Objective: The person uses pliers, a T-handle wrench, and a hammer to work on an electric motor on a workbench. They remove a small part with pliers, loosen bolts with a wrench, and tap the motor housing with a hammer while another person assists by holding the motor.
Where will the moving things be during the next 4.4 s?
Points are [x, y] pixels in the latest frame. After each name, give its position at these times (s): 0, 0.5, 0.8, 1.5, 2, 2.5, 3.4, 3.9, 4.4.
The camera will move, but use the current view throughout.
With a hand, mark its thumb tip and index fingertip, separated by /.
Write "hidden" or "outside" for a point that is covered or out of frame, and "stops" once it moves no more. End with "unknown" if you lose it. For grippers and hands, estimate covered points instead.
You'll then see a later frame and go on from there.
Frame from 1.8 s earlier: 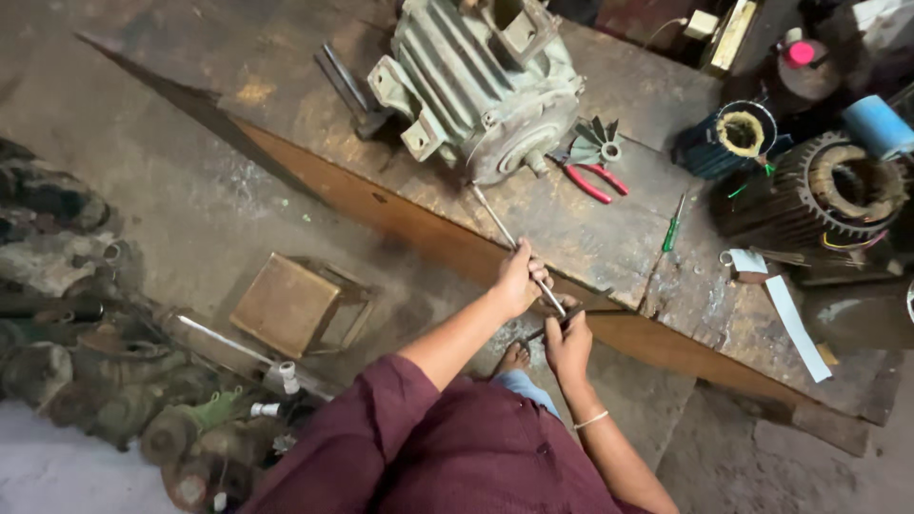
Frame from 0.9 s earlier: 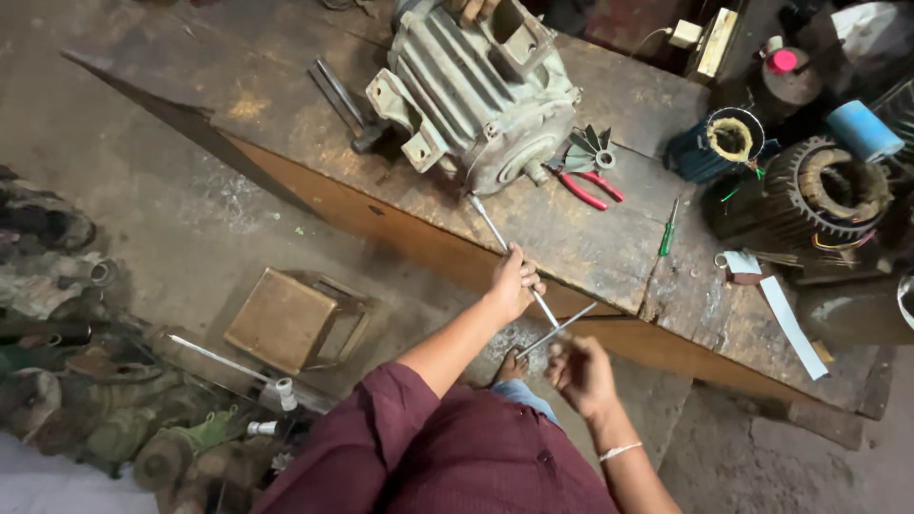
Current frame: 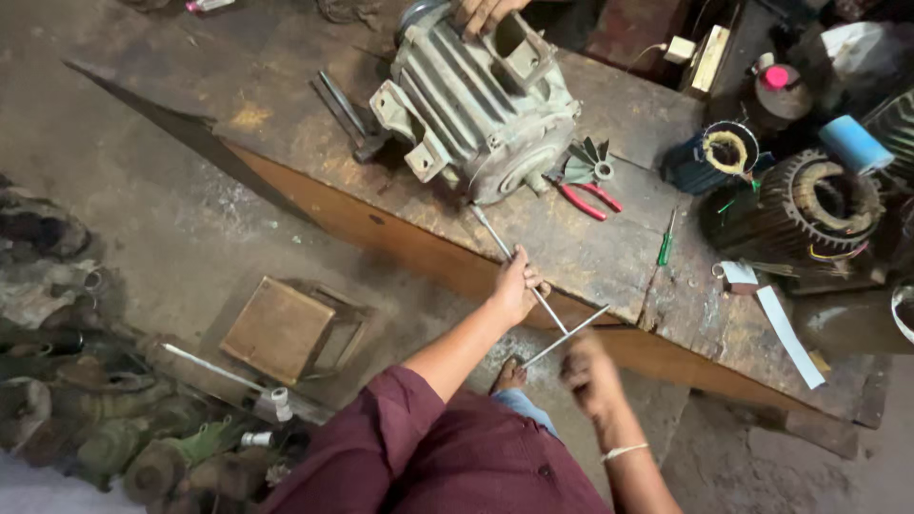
T-handle socket wrench: [527, 280] [522, 277] [524, 284] [545, 321] [594, 345] [639, 239] [619, 206] [627, 200] [641, 196]
small bolt: hidden hidden hidden hidden [286, 125] [202, 39] stops
left hand: [519, 240]/[523, 258] [513, 244]/[516, 261] [510, 242]/[513, 258] [471, 229]/[481, 238] [308, 139]/[303, 153] [485, 277]/[488, 270] [622, 208]/[615, 209] [628, 207]/[621, 206] [643, 191]/[644, 197]
right hand: [571, 345]/[564, 327] [553, 368]/[542, 352] [548, 381]/[531, 363] [590, 377]/[576, 366] [639, 396]/[628, 384] [684, 306]/[668, 301] [660, 257]/[638, 252] [668, 246]/[648, 244] [700, 232]/[681, 230]

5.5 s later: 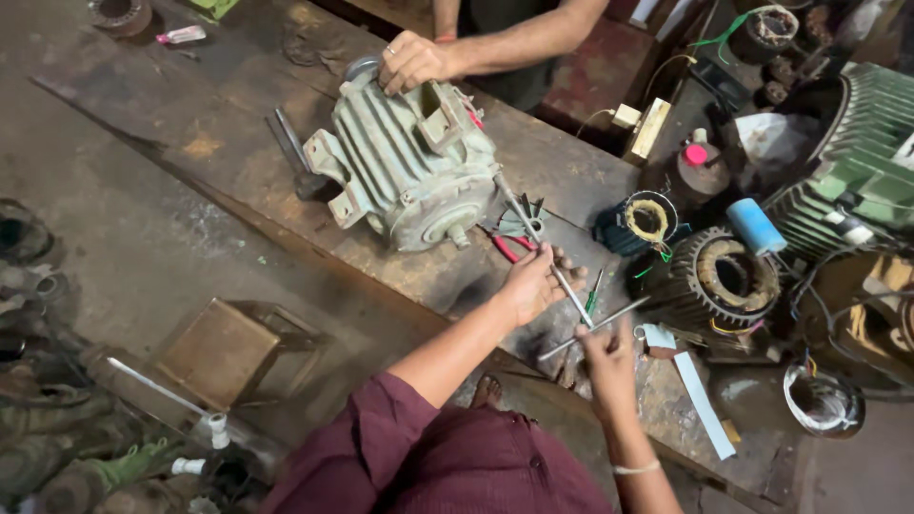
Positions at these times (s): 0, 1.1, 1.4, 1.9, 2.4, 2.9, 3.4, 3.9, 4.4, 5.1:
T-handle socket wrench: [553, 266] [549, 269] [547, 265] [555, 265] [554, 260] [559, 260] [588, 302] [647, 338] [571, 332] [582, 298]
left hand: [547, 245]/[555, 257] [549, 241]/[553, 253] [547, 238]/[551, 250] [554, 234]/[559, 246] [555, 230]/[560, 242] [560, 232]/[566, 244] [523, 198]/[537, 206] [418, 277]/[421, 296] [210, 145]/[217, 155] [364, 246]/[360, 233]
right hand: [581, 341]/[605, 313] [604, 360]/[613, 320] [601, 359]/[603, 323] [600, 353]/[601, 308] [632, 349]/[635, 318] [607, 327]/[606, 302] [619, 360]/[635, 362] [688, 402]/[676, 398] [610, 393]/[599, 388] [612, 357]/[595, 351]

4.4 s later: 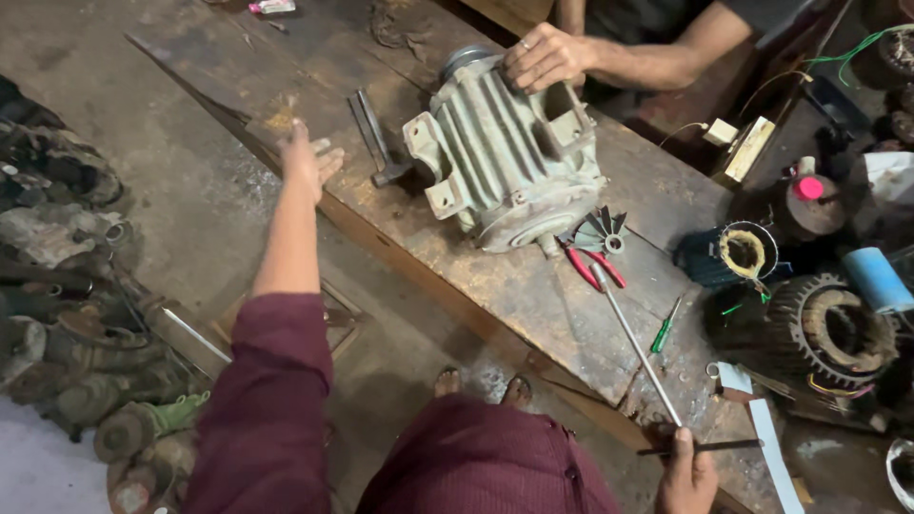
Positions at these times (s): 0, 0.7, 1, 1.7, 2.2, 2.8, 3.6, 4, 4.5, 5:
T-handle socket wrench: [646, 364] [669, 334] [628, 326] [646, 327] [658, 314] [601, 302] [568, 324] [553, 326] [552, 323] [553, 334]
pale green electric motor: [513, 154] [513, 154] [513, 154] [513, 154] [500, 166] [457, 163] [468, 167] [461, 173] stops
left hand: [302, 128]/[304, 138] [444, 250]/[440, 235] [463, 266]/[456, 252] [474, 208]/[455, 188] [440, 196]/[438, 175] [384, 205]/[375, 181] [398, 204]/[392, 179] [394, 207]/[380, 196] [601, 377]/[590, 341] [555, 312]/[561, 317]
right hand: [685, 436]/[670, 428] [699, 403]/[679, 393] [667, 381]/[654, 388] [687, 381]/[668, 374] [696, 368]/[679, 361] [626, 353]/[618, 355] [591, 369]/[585, 372] [562, 375]/[552, 366] [564, 395]/[567, 380] [587, 438]/[611, 404]

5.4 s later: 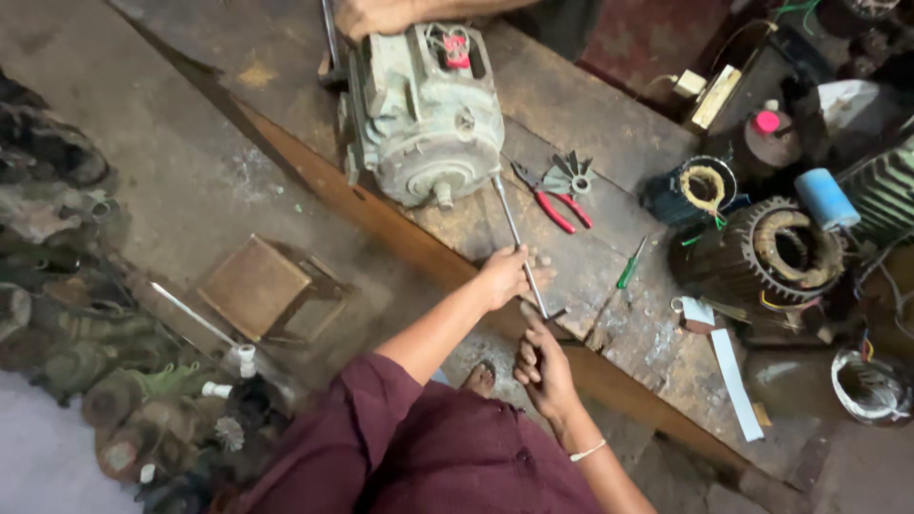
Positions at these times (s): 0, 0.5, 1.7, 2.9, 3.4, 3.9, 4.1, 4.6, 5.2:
T-handle socket wrench: [524, 257] [515, 261] [518, 264] [521, 263] [517, 263] [522, 267] [522, 269] [561, 323] [579, 218]
small bolt: hidden hidden hidden hidden hidden hidden hidden [514, 232] [301, 144]
left hand: [522, 246]/[530, 253] [523, 247]/[528, 256] [524, 246]/[528, 256] [528, 247]/[533, 255] [526, 248]/[529, 254] [529, 254]/[533, 260] [532, 266]/[537, 273] [510, 211]/[523, 218] [299, 157]/[302, 139]
right hand: [525, 338]/[518, 309] [559, 326]/[550, 305] [519, 346]/[504, 336] [550, 358]/[544, 328] [539, 347]/[525, 337] [552, 346]/[537, 343] [539, 322]/[534, 352] [598, 398]/[605, 430] [598, 274]/[590, 287]

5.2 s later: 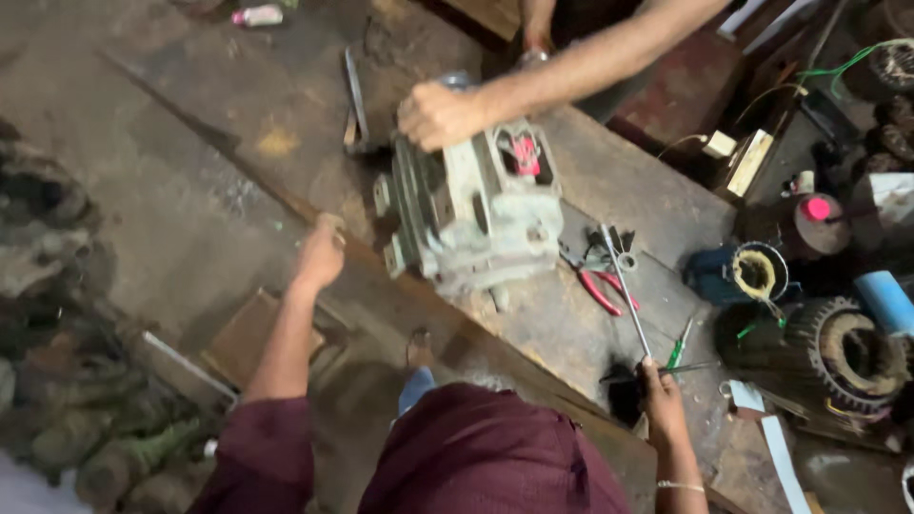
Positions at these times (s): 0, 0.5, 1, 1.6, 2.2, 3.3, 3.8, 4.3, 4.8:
T-handle socket wrench: [631, 306] [614, 276] stops
metal-handled hammer: [360, 114] [360, 114] [342, 117] [542, 275] [649, 182] [665, 153] [652, 229] [840, 42] outside
small bolt: [337, 228] [327, 127] stops
left hand: [333, 239]/[335, 220] [368, 162]/[357, 126] [337, 107]/[339, 93] [494, 253]/[489, 214] [506, 212]/[496, 192] [494, 214]/[480, 201] stops
right hand: [649, 362]/[639, 373] [632, 353]/[655, 352] [603, 291]/[622, 280] [562, 324]/[558, 274] [700, 225]/[693, 203] [683, 195]/[678, 203] [675, 268]/[678, 280] [838, 122]/[824, 133] [794, 65]/[778, 95]

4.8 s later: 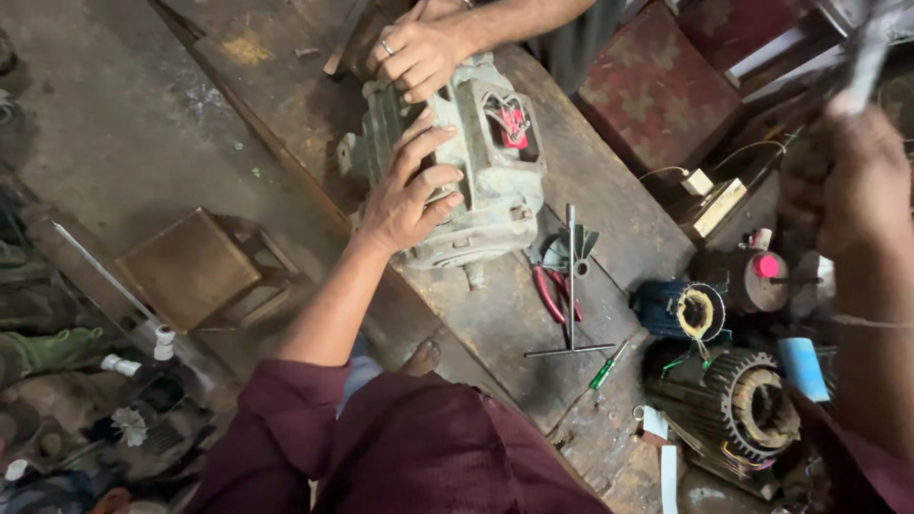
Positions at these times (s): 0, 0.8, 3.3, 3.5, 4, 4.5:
pale green electric motor: [451, 168] [451, 168] [451, 168] [451, 168] [440, 153] [418, 169]
metal-handled hammer: [871, 50] [632, 227] [642, 273] [589, 284] [620, 323] [567, 294]
right hand: [795, 116]/[770, 143] [660, 274]/[646, 275] [614, 306]/[621, 314] [579, 324]/[577, 331] [596, 360]/[593, 364] [540, 319]/[538, 311]

